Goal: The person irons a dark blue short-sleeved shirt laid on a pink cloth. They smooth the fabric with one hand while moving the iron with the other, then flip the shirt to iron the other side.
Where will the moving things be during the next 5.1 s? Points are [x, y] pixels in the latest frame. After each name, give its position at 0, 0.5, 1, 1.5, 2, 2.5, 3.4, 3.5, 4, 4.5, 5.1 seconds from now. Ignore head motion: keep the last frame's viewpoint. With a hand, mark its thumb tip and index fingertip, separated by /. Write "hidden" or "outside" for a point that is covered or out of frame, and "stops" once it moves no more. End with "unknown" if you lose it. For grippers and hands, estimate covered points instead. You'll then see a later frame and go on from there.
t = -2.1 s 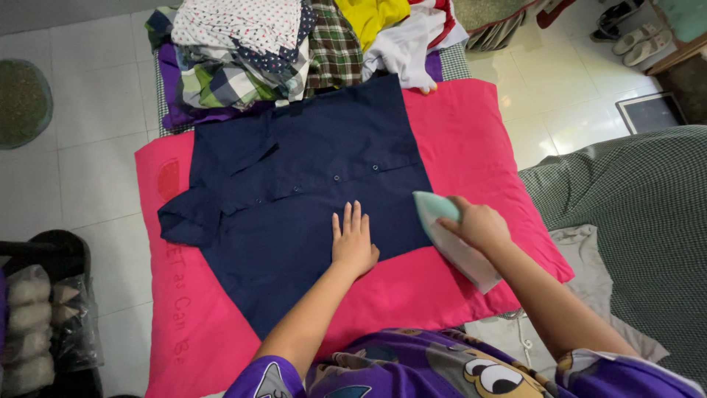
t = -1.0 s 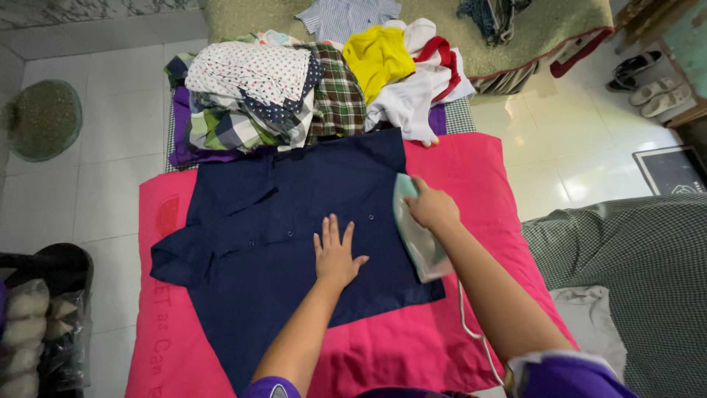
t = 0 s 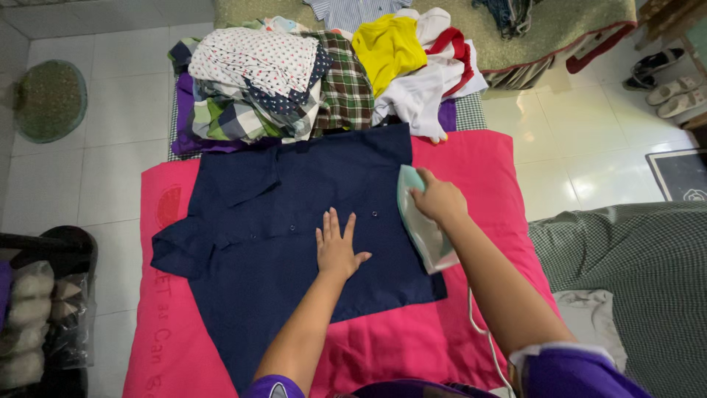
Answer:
green and white clothes iron: [424, 221] [418, 229] [435, 280] [386, 265] [446, 265] [503, 162] [492, 177] [481, 186] stops
dark blue short-sleeved shirt: [300, 240] [300, 240] [300, 240] [300, 240] [300, 240] [300, 240] [300, 240] [300, 240] [299, 240] [301, 254] [314, 217]
left hand: [369, 255]/[351, 212] [369, 256]/[351, 213] [366, 264]/[347, 223] [348, 271]/[327, 239] [405, 247]/[400, 247] [495, 185]/[487, 175] [342, 198]/[338, 187] [327, 198]/[322, 185] [262, 192]/[258, 171] [197, 147]/[203, 135] [221, 127]/[202, 92]
right hand: [410, 188]/[420, 166] [402, 204]/[406, 178] [419, 263]/[415, 232] [368, 236]/[370, 207] [433, 241]/[451, 225] [486, 187]/[511, 177] [473, 188]/[497, 177] [438, 181]/[445, 169] [339, 154]/[327, 135] [356, 151]/[359, 144] [373, 111]/[383, 86]

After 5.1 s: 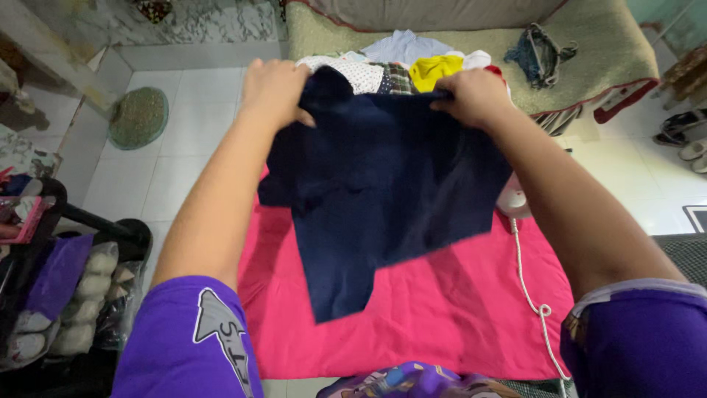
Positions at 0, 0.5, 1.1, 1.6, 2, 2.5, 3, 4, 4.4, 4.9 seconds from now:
dark blue short-sleeved shirt: [381, 182] [378, 73] [377, 224] [378, 256] [366, 273] [365, 266] [386, 267] [372, 246] [371, 252] [377, 249]
left hand: [306, 114]/[296, 85] [324, 37]/[349, 12] [326, 301]/[330, 290] [321, 196]/[314, 191] [299, 174]/[297, 183] [307, 166]/[303, 156] [422, 187]/[417, 172] [466, 185]/[471, 173] [463, 182]/[469, 177] [459, 187]/[460, 162]
right hand: [431, 112]/[441, 93] [458, 48]/[457, 41] [452, 289]/[436, 281] [397, 207]/[399, 201] [361, 171]/[372, 173] [358, 172]/[358, 151] [440, 188]/[425, 179] [469, 232]/[472, 220] [471, 244]/[494, 233] [477, 232]/[496, 219]

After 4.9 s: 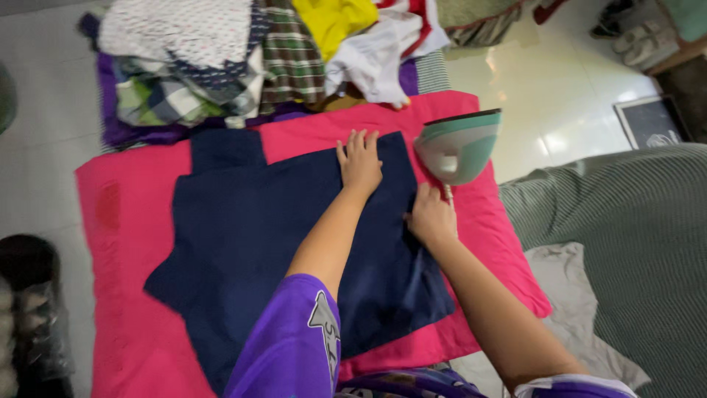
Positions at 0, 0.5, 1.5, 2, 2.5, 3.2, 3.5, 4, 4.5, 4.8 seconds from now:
dark blue short-sleeved shirt: [296, 254] [301, 256] [286, 268] [261, 273] [263, 270] [273, 260] [284, 249] stops
left hand: [378, 163]/[375, 134] [222, 193]/[209, 172] [173, 222]/[193, 251] [156, 288]/[162, 284] [153, 280]/[167, 284] [168, 270]/[154, 262] [176, 246]/[165, 230] [276, 204]/[260, 176] [295, 200]/[273, 174] [334, 223]/[322, 193]
right hand: [402, 215]/[420, 196] [277, 168]/[272, 156] [226, 161]/[209, 134] [184, 249]/[170, 254] [185, 264]/[155, 255] [192, 272]/[182, 235] [252, 243]/[244, 213] [279, 201]/[280, 170] [364, 175]/[376, 147] [341, 223]/[346, 193]

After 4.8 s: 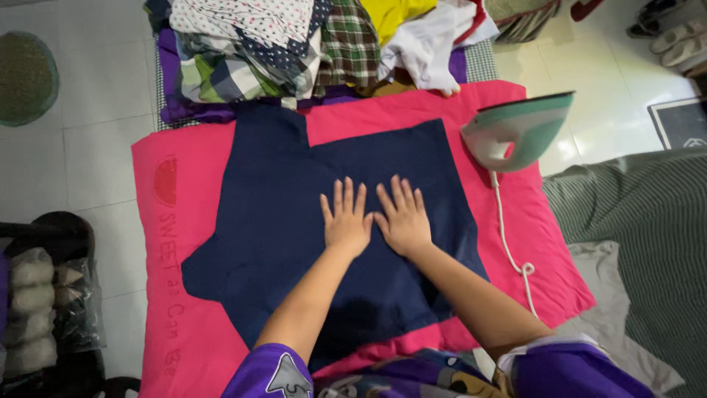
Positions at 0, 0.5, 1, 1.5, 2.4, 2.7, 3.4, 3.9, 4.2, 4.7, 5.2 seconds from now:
left hand: [371, 213]/[359, 184] [415, 262]/[412, 230] [426, 275]/[431, 241] [428, 276]/[430, 240] [412, 249]/[414, 226] [422, 240]/[421, 224] [421, 246]/[424, 225] [441, 280]/[443, 245] [400, 272]/[410, 243] [327, 282]/[322, 245] [286, 299]/[268, 262]
right hand: [378, 213]/[384, 184] [434, 235]/[431, 213] [446, 239]/[467, 229] [448, 249]/[454, 223] [430, 220]/[424, 224] [442, 217]/[442, 224] [459, 217]/[461, 221] [436, 230]/[437, 213] [431, 253]/[439, 224] [334, 288]/[326, 245] [289, 315]/[281, 289]

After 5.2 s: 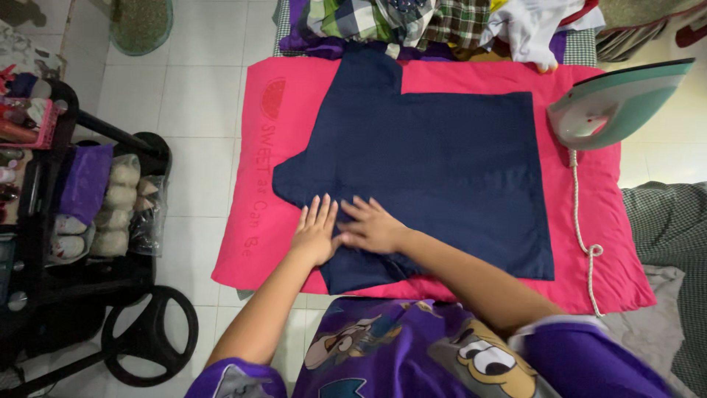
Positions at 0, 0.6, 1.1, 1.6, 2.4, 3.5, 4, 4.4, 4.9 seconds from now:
green and white clothes iron: [613, 105] [613, 105] [613, 105] [613, 105] [621, 111] [533, 148] [547, 201] [530, 143] [525, 182]
left hand: [344, 240]/[334, 202] [362, 210]/[362, 201] [386, 162]/[382, 134] [373, 153]/[358, 126] [562, 170]/[561, 150] [447, 207]/[431, 167] stops
right hand: [347, 251]/[342, 228] [378, 207]/[376, 192] [387, 156]/[389, 130] [479, 137]/[498, 114] [575, 148]/[615, 143] [510, 131]/[517, 108] [523, 185]/[530, 161] [509, 121]/[523, 101] [504, 167]/[516, 140]

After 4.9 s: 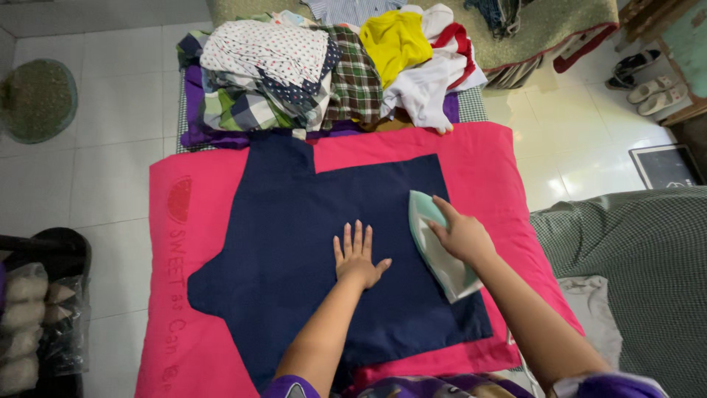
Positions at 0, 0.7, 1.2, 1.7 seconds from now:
green and white clothes iron: [442, 247] [432, 231] [436, 237] [421, 226]
left hand: [390, 260]/[367, 227] [389, 259]/[367, 226] [390, 257]/[367, 224] [375, 250]/[365, 223]
right hand: [430, 221]/[436, 194] [420, 206]/[425, 180] [422, 216]/[423, 190] [407, 203]/[410, 176]

